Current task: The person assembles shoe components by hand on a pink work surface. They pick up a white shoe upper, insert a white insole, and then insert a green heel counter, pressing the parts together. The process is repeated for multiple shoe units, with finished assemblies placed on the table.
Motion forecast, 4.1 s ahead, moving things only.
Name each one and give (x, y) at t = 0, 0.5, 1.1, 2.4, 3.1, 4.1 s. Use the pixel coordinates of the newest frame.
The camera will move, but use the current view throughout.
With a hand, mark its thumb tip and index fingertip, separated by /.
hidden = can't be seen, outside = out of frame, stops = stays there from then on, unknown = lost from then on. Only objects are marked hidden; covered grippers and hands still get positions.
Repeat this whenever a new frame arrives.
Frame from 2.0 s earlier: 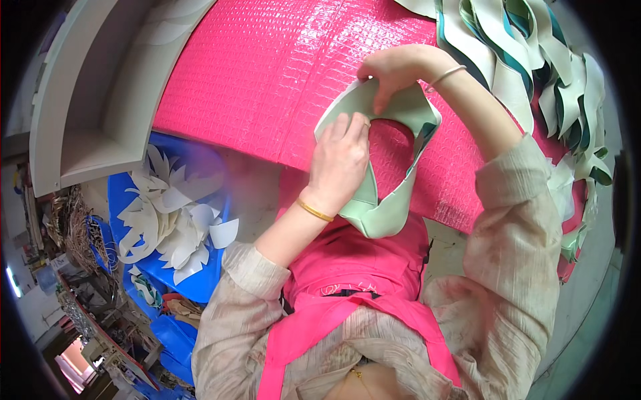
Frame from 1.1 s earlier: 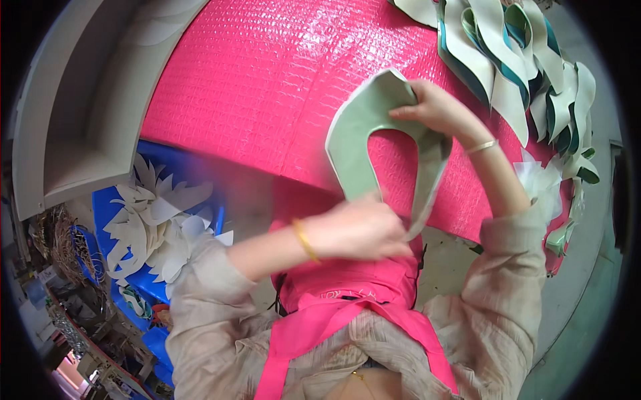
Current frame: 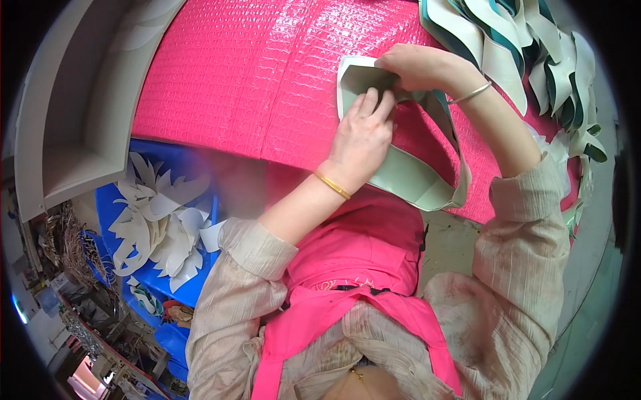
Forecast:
left hand: (392, 127)/(395, 104) (402, 120)/(401, 110) (437, 95)/(435, 88) (402, 122)/(409, 98) (409, 129)/(420, 118) (362, 113)/(376, 85)
right hand: (397, 85)/(392, 76) (428, 106)/(428, 85) (433, 141)/(432, 136) (429, 99)/(430, 81) (450, 166)/(451, 127) (396, 117)/(390, 72)

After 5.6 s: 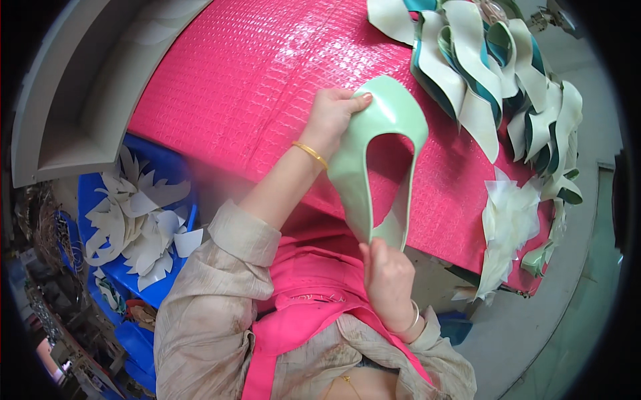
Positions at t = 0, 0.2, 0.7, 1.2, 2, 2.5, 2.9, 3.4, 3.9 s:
mint green shoe upper: (379, 160) (359, 163) (415, 173) (469, 231) (533, 259) stops
white shoe upper with teal and green lining: (474, 60) (474, 60) (474, 60) (474, 60) (474, 60) (468, 62) (543, 83) (543, 145) (527, 295)
white shoe upper with teal and green lining: (478, 117) (478, 117) (478, 117) (478, 117) (478, 117) (456, 105) (458, 99) (464, 95) (464, 95)
left hand: (371, 97)/(374, 104) (357, 92)/(363, 97) (393, 186)/(392, 178) (372, 300)/(369, 287) (454, 226)/(462, 221) outside (449, 43)/(444, 22) (499, 86)/(505, 88) (491, 65)/(509, 58)
right hand: (362, 255)/(372, 248) (380, 257)/(392, 216) (445, 152)/(433, 140) (521, 209)/(510, 196) (531, 239)/(532, 249) (531, 78)/(519, 68) (577, 87)/(572, 72) (571, 186)/(564, 181) (555, 303)/(541, 302)

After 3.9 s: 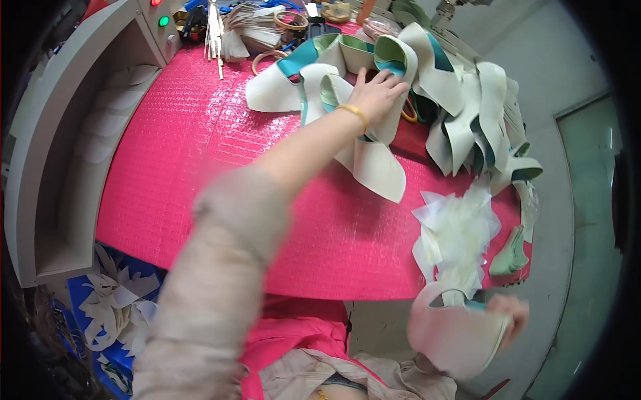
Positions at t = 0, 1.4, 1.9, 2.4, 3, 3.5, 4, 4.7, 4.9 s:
white shoe upper with teal and green lining: (456, 330) (306, 245) (306, 245) (306, 245) (259, 253) (237, 272) (239, 272) (238, 272) (233, 266)
white shoe upper with teal and green lining: (393, 85) (401, 101) stops
small translucent white toe piece: hidden hidden (467, 227) (463, 307) (317, 194) (233, 236) (235, 233) (229, 234) (223, 233)
left hand: (389, 100)/(406, 84) (423, 278)/(433, 268) (428, 278)/(427, 274) (440, 221)/(452, 206) (234, 220)/(234, 198) (199, 238)/(208, 246) (210, 238)/(208, 249) (197, 273)/(198, 253) (152, 226)/(153, 207)
right hand: (510, 320)/(496, 322) (456, 258)/(460, 264) (478, 219)/(478, 220) (468, 314)/(474, 311) (313, 196)/(287, 201) (244, 223)/(251, 229) (246, 221)/(259, 228) (264, 281)/(255, 248) (250, 254)/(232, 238)

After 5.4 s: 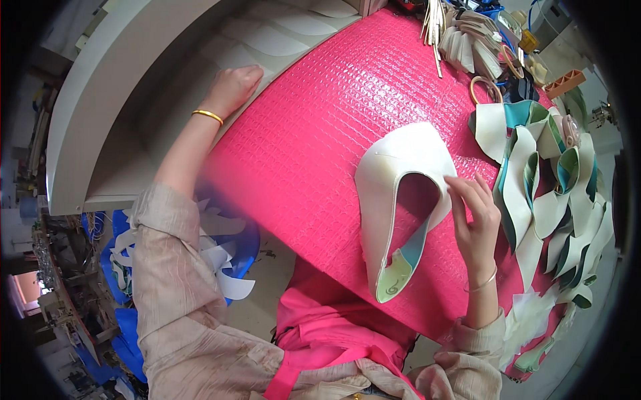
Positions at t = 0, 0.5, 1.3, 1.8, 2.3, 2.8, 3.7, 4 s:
white shoe upper with teal and green lining: (404, 200) (408, 197) (408, 197) (404, 198) (474, 214) (469, 214) (492, 222) (509, 203)
long white heel counter strip: (222, 85) (214, 66) (249, 236) (514, 325) (536, 324) (534, 330) (558, 313) (578, 281)
left hand: (257, 76)/(254, 76) (246, 60)/(244, 57) outside (379, 308)/(380, 285) (517, 302)/(515, 299) (508, 305)/(504, 299) (595, 271)/(575, 258) (540, 280)/(546, 256)
right hand: (455, 193)/(451, 178) (452, 203)/(445, 191) (291, 278)/(255, 166) (515, 319)/(524, 289) (511, 319)/(539, 289) (503, 324)/(539, 290) (495, 291)/(547, 265) (494, 264)/(533, 245)

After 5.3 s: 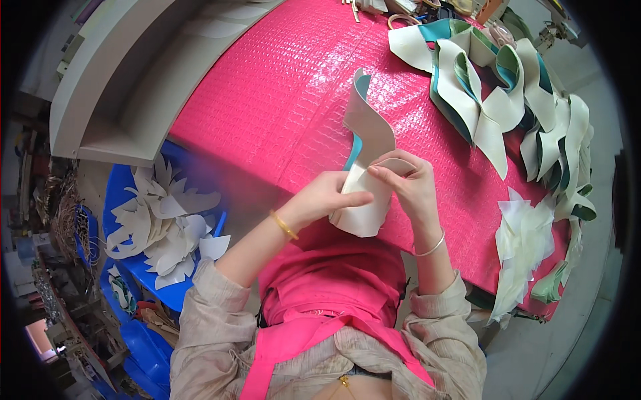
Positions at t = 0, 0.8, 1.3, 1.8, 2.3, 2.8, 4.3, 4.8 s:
white shoe upper with teal and green lining: (366, 160) (405, 150) (360, 118) (368, 111) (411, 77) (372, 102) (332, 84) (431, 104)
long white heel counter strip: (367, 195) (420, 165) (355, 128) (367, 122) (421, 116) (399, 124) hidden hidden
left hand: (368, 205)/(373, 191) (367, 213)/(366, 204) (329, 95)/(349, 100) (338, 89)/(357, 100) (402, 163)/(382, 139) (389, 168)/(391, 156) (242, 58)/(309, 30) (382, 26)/(436, 49)
right hand: (375, 169)/(377, 164) (450, 117)/(436, 125) (365, 171)/(367, 140) (368, 162)/(358, 158) (443, 128)/(406, 122) (433, 108)/(398, 104) (394, 91)/(412, 76) (501, 44)/(461, 31)

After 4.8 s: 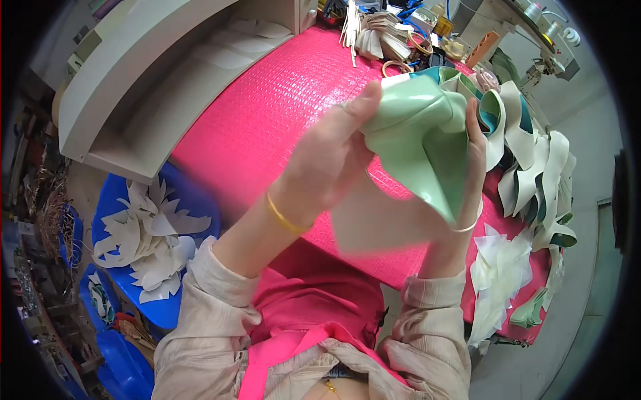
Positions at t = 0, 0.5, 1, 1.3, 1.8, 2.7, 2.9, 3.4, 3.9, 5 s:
white shoe upper with teal and green lining: (411, 160) (364, 152) (356, 176) (356, 197) (364, 214) (334, 182) (326, 180) (324, 181) (325, 179) (346, 170)
left hand: (376, 103)/(418, 117) (342, 190)/(370, 171) (319, 194)/(346, 183) (302, 226)/(285, 197) (371, 246)/(372, 236) (340, 221)/(338, 213) (345, 211)/(337, 206) (343, 205)/(335, 202) (348, 229)/(353, 209) (389, 222)/(391, 204)
right hand: (479, 102)/(445, 92) (402, 106)/(400, 119) (376, 149)/(385, 158) (406, 199)/(397, 186) (412, 243)/(405, 230) (378, 211)/(376, 208) (372, 205)/(373, 196) (363, 207)/(369, 191) (366, 200)/(367, 189) (389, 186)/(382, 176)

